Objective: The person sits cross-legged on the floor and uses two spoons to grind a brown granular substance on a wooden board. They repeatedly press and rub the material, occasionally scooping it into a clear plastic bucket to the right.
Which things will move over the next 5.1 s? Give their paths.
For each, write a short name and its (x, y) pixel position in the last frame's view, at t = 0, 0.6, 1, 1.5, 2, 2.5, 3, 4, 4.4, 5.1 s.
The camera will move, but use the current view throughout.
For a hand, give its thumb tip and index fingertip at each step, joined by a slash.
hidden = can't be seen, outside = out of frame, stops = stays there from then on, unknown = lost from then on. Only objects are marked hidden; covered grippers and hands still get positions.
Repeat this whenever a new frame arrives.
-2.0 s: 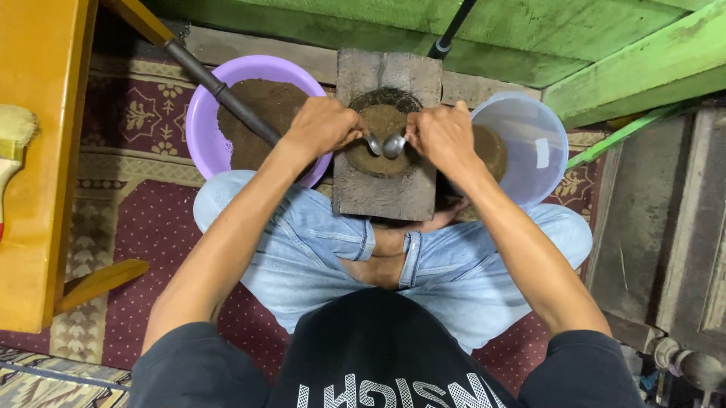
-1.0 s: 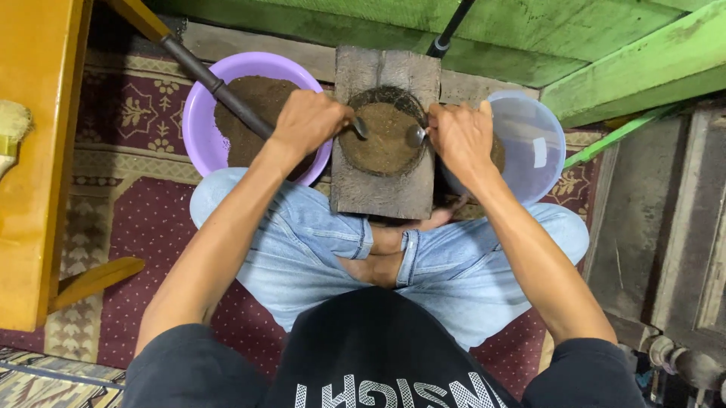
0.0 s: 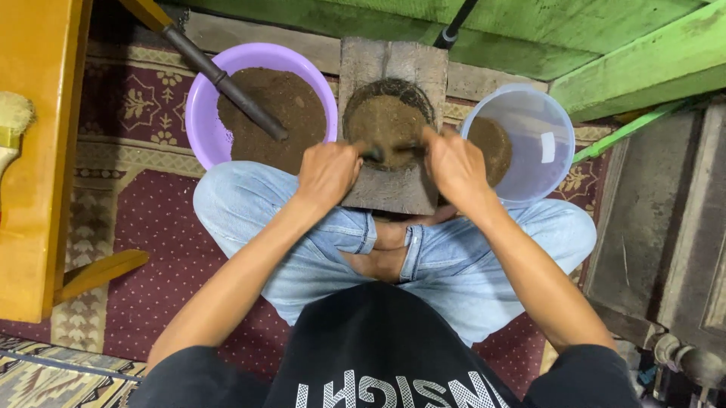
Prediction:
metal spoon: (370, 153) (365, 137) (367, 147) (361, 140) (365, 122) (379, 167) (358, 128) (370, 156) (377, 156) (379, 134)
metal spoon: (411, 147) (405, 137) (403, 149) (420, 142) (409, 129) (420, 115) (421, 125) (407, 155) (409, 162) (412, 149)
left hand: (360, 160)/(355, 164) (342, 151)/(357, 131) (347, 162)/(360, 145) (345, 155)/(349, 143) (348, 136)/(353, 120) (350, 172)/(352, 175) (335, 132)/(341, 134) (339, 141)/(347, 136) (356, 146)/(344, 146) (349, 135)/(350, 136)
right hand: (431, 162)/(426, 154) (429, 160)/(415, 142) (429, 172)/(411, 153) (435, 163)/(429, 146) (429, 157)/(420, 135) (441, 140)/(433, 123) (453, 136)/(444, 137) (437, 166)/(430, 163) (428, 171)/(424, 166) (439, 155)/(433, 152)

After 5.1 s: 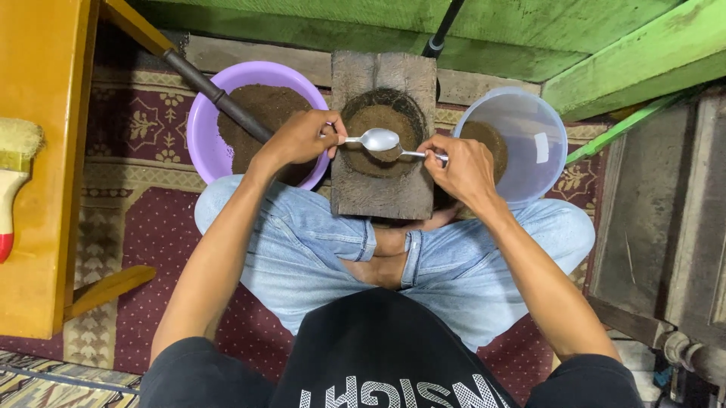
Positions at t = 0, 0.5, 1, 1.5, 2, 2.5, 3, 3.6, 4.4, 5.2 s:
metal spoon: (370, 139) (375, 126) (406, 120) (488, 120) (494, 140) (491, 141) (479, 126) (355, 126) (367, 157) (375, 161)
metal spoon: (404, 153) (409, 147) (441, 142) (512, 143) (532, 140) (522, 144) (535, 133) (391, 129) (396, 154) (398, 157)
left hand: (340, 142)/(342, 143) (345, 132)/(348, 133) (376, 124)/(378, 126) (453, 117)/(455, 120) (467, 132)/(470, 127) (470, 134)/(476, 124) (450, 122)/(446, 118) (332, 132)/(338, 131) (354, 159)/(358, 161) (355, 154)/(359, 156)
right hand: (430, 157)/(425, 155) (443, 155)/(438, 153) (476, 152)/(468, 147) (550, 160)/(543, 152) (564, 165)/(555, 154) (549, 170)/(545, 158) (561, 165)/(555, 152) (419, 148)/(410, 130) (421, 170)/(411, 164) (425, 164)/(414, 153)

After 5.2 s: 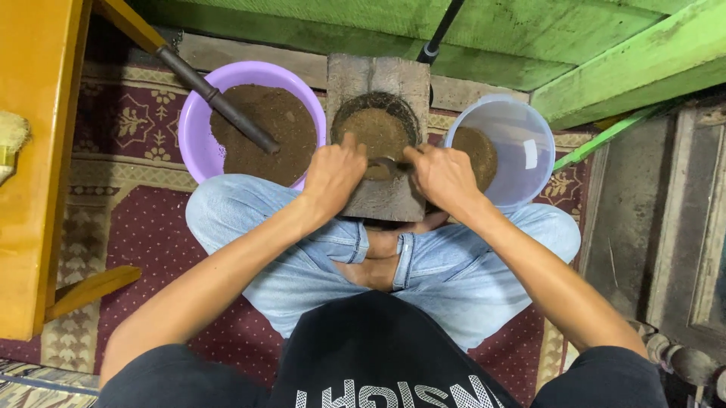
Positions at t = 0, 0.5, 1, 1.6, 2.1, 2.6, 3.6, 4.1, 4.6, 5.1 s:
metal spoon: (370, 165) (356, 142) (356, 165) (361, 166) (367, 145) (372, 137) (469, 125) (497, 136) (486, 140) (472, 131)
metal spoon: (392, 162) (396, 146) (388, 162) (395, 167) (405, 153) (403, 152) (497, 147) (525, 153) (524, 148) (517, 137)
left hand: (349, 158)/(354, 160) (334, 157)/(339, 158) (331, 155)/(335, 160) (335, 158)/(333, 161) (335, 146)/(338, 148) (342, 142)/(348, 140) (438, 121)/(444, 123) (471, 131)/(468, 134) (469, 137)/(467, 137) (447, 134)/(447, 132)
right hand: (419, 169)/(408, 159) (423, 164)/(418, 159) (431, 172)/(416, 167) (418, 170)/(406, 171) (429, 159)/(415, 153) (436, 160)/(422, 154) (533, 163)/(521, 154) (549, 171)/(535, 161) (548, 173)/(540, 159) (546, 168)/(533, 154)

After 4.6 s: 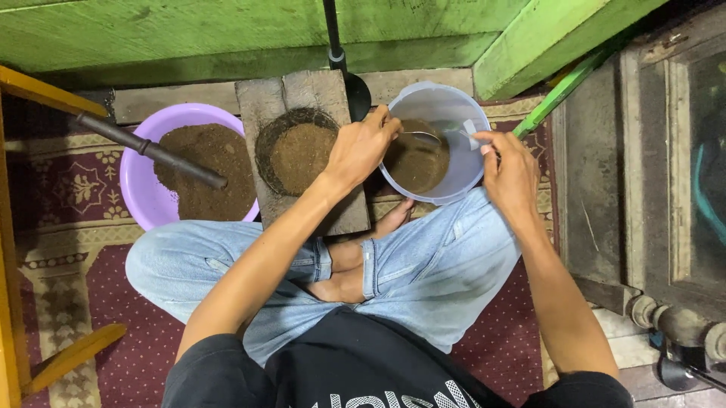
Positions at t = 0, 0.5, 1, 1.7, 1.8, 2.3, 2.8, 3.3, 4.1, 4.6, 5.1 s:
metal spoon: (411, 134) (391, 129) (273, 140) (290, 153) (294, 176) (289, 175) (284, 174) (274, 157) (282, 182) (288, 188) (281, 142)
metal spoon: (455, 133) (440, 125) (301, 131) (313, 150) (320, 173) (321, 167) (319, 167) (300, 152) (296, 173) (282, 161) (311, 130)
left hand: (393, 134)/(392, 135) (367, 137)/(367, 135) (254, 151)/(259, 147) (273, 170)/(280, 165) (275, 192)/(280, 182) (273, 190)/(281, 176) (266, 193)/(277, 173) (257, 174)/(267, 160) (274, 204)/(277, 183) (280, 213)/(283, 190) (278, 165)/(275, 145)
right hand: (484, 153)/(473, 140) (477, 150)/(460, 139) (327, 146)/(314, 136) (341, 179)/(324, 157) (351, 194)/(334, 177) (349, 192)/(333, 174) (349, 189)/(332, 173) (327, 178)/(310, 160) (313, 186)/(315, 183) (302, 186)/(294, 171) (342, 144)/(317, 134)

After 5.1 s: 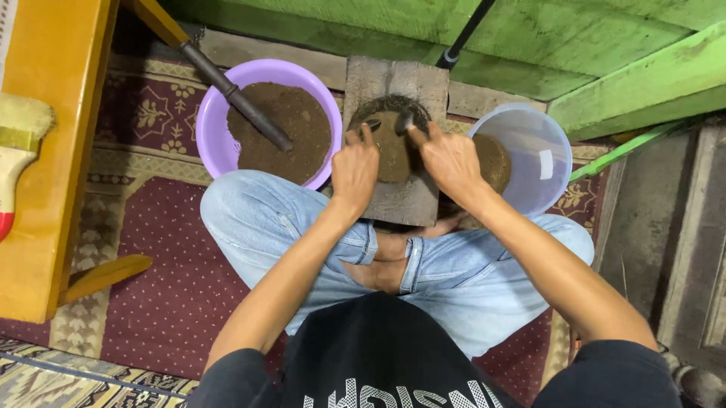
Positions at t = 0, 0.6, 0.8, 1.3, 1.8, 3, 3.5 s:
metal spoon: (371, 126) (407, 130) (412, 150) (377, 134) (409, 152) (369, 162) (405, 139)
metal spoon: (405, 122) (421, 170) (427, 129) (412, 163) (414, 116) (408, 133) (430, 135)
left hand: (362, 147)/(364, 127) (396, 150)/(401, 129) (399, 173)/(408, 151) (354, 138)/(368, 131) (391, 170)/(403, 152) (344, 167)/(363, 160) (385, 153)/(403, 128)
right hand: (431, 144)/(409, 128) (439, 189)/(441, 189) (447, 145)/(433, 131) (415, 183)/(416, 169) (438, 142)/(424, 126) (429, 160)/(416, 138) (460, 150)/(451, 163)

